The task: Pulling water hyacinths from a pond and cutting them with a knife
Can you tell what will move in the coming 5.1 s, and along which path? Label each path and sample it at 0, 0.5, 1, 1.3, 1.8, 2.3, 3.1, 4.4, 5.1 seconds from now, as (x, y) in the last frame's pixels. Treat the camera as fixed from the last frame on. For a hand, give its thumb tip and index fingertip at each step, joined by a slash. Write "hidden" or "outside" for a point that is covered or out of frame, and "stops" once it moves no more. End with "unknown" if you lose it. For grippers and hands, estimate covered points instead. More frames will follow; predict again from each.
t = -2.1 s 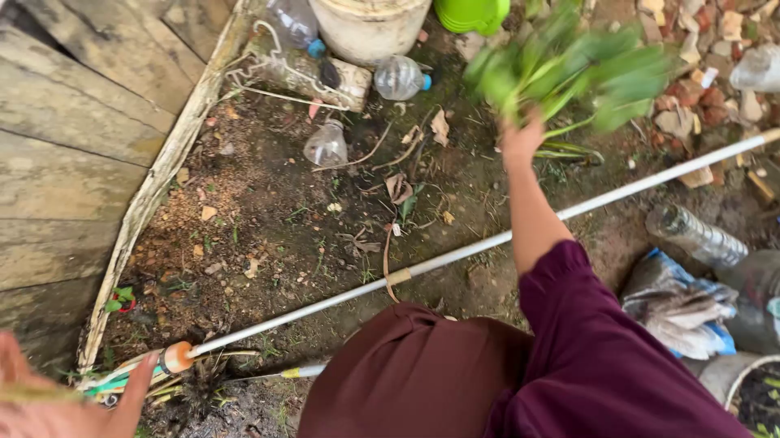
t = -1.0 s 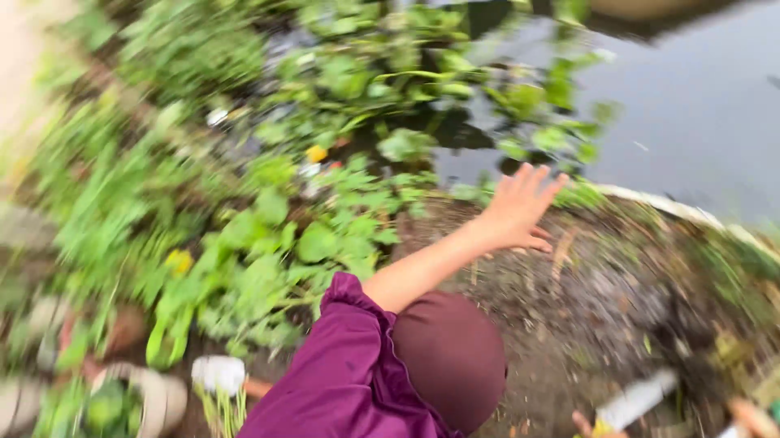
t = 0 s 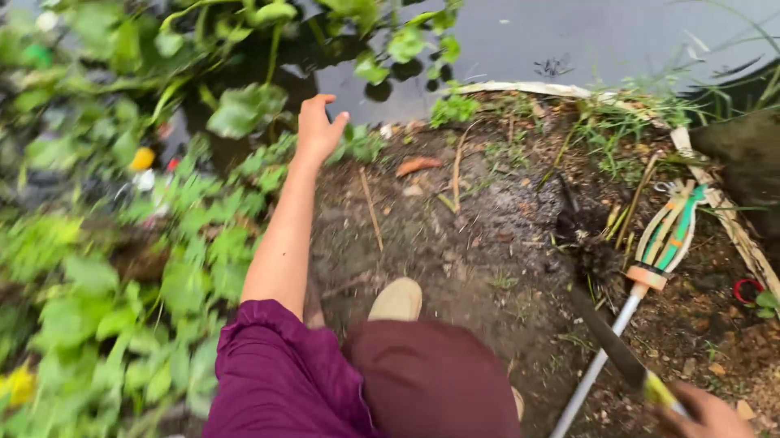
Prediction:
yellow-handled knife: (624, 355) (578, 251) (628, 205) (679, 264) (650, 298) (647, 298) (653, 272) (653, 258) (630, 276)
small water hyacinth plant: (408, 43) (408, 43) (421, 13) (531, 101) (539, 194) (515, 190) (552, 172) (573, 232) (534, 204)
left hand: (346, 113)/(335, 98) (362, 105)/(357, 105) outside/(407, 0) (530, 71)/(551, 78) (543, 266)/(574, 241) (473, 244)/(527, 220) (540, 215)/(549, 182) (599, 240)/(584, 224) (539, 213)/(558, 196)
right hand: (651, 406)/(660, 390) (603, 330)/(618, 334) (637, 299)/(640, 302) (651, 340)/(651, 345) (607, 331)/(606, 331) (603, 326)/(601, 323) (593, 303)/(593, 306) (593, 329)/(588, 328) (573, 320)/(565, 327)

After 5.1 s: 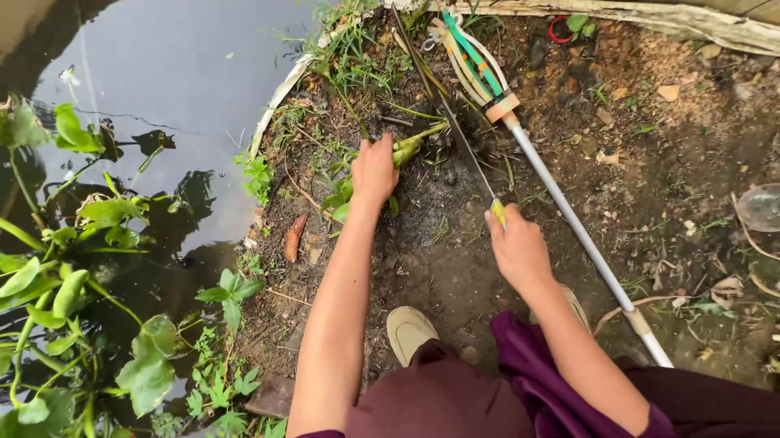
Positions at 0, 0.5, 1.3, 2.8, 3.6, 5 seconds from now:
yellow-handled knife: (469, 156) (479, 153) (488, 190) (504, 160) (473, 194) (417, 110)
small water hyacinth plant: (380, 168) (384, 173) (361, 105) (366, 162) (351, 175) (351, 220)
left hand: (393, 165)/(386, 141) (408, 173)/(402, 160) (396, 104)/(407, 93) (398, 140)/(381, 136) (378, 153)/(360, 145) (369, 193)/(357, 180)
right hand: (491, 215)/(497, 221) (493, 204)/(500, 206) (507, 223)/(521, 234) (517, 209)/(525, 224) (494, 245)/(505, 252) (464, 149)/(466, 137)

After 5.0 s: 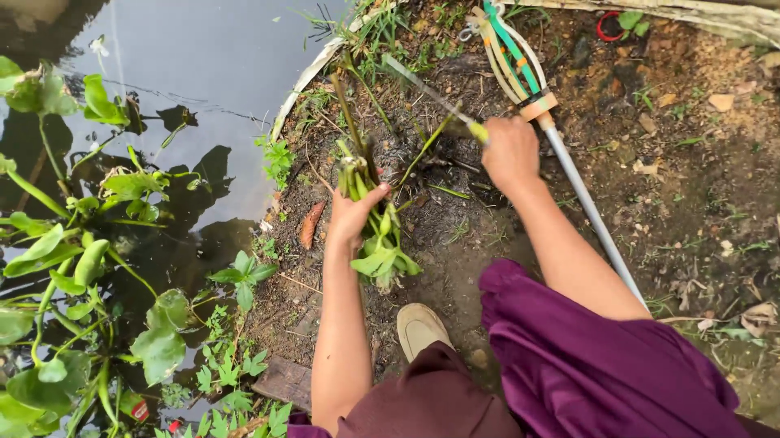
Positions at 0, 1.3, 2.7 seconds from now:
yellow-handled knife: (445, 103) (483, 113) (540, 93)
small water hyacinth plant: (369, 213) (406, 179) (354, 210)
left hand: (390, 188)/(379, 173) (421, 168)/(406, 154) (389, 180)/(370, 166)
right hand: (490, 148)/(494, 135) (483, 174)/(510, 168) (606, 181)/(600, 158)

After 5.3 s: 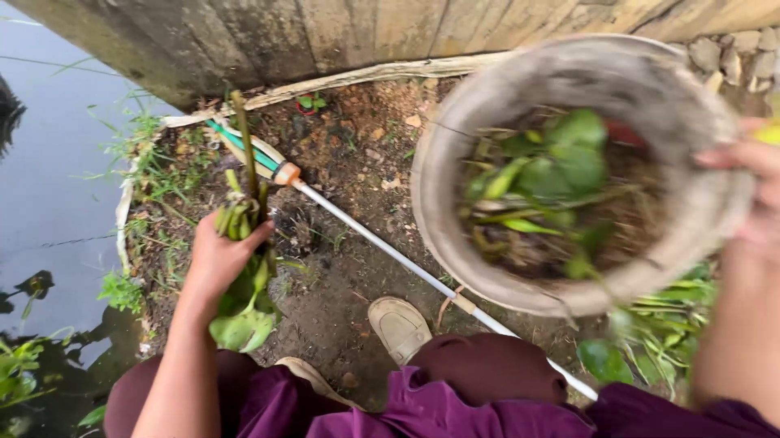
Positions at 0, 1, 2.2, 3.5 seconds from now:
yellow-handled knife: (768, 131) (611, 162) (466, 228) (361, 221)
small water hyacinth plant: (244, 262) (252, 257) (588, 297) hidden
white plastic bucket: (583, 176) (501, 117) stops
left hand: (271, 228)/(254, 226) (281, 227)/(273, 223) (435, 254)/(432, 182) (226, 269)/(194, 225)
right hand: (685, 146)/(699, 125) (582, 153)/(589, 188) (577, 264)/(606, 243) (421, 252)/(425, 228)

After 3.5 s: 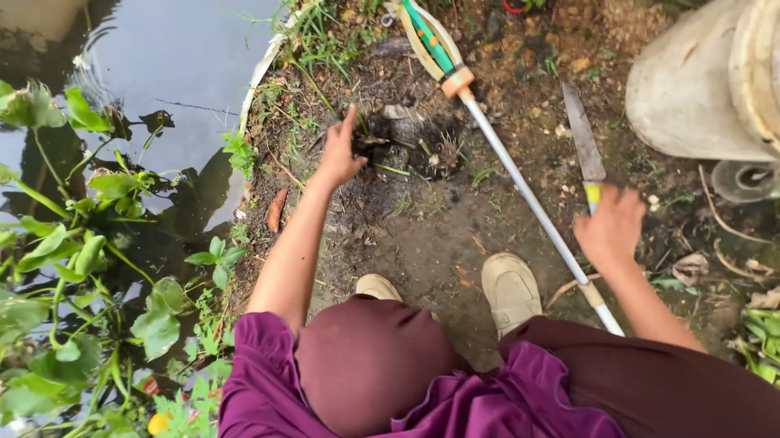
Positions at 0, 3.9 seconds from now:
yellow-handled knife: (586, 156) (520, 240)
large water hyacinth plant: (71, 219) outside
left hand: (366, 163)/(351, 104) (54, 188)/(31, 206)

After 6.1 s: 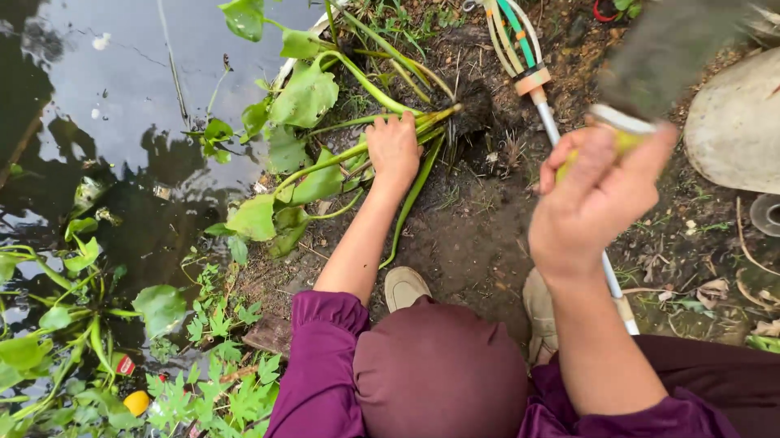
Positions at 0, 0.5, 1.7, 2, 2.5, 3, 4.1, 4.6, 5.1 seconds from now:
yellow-handled knife: (652, 85) (473, 151) (538, 183) (636, 147) (615, 170) stops
large water hyacinth plant: (353, 140) (354, 140) (358, 143) (351, 142) (387, 154) (412, 151) hidden outside hidden
left hand: (422, 149)/(405, 118) (414, 159)/(404, 129) (428, 171)/(405, 104) (407, 166)/(397, 108) (433, 193)/(453, 136) (473, 205)/(503, 160) unknown
right hand: (586, 138)/(577, 142) (482, 186)/(482, 199) (566, 206)/(577, 221) (626, 179)/(627, 202) (503, 161)/(533, 111) (475, 230)/(506, 137) unknown

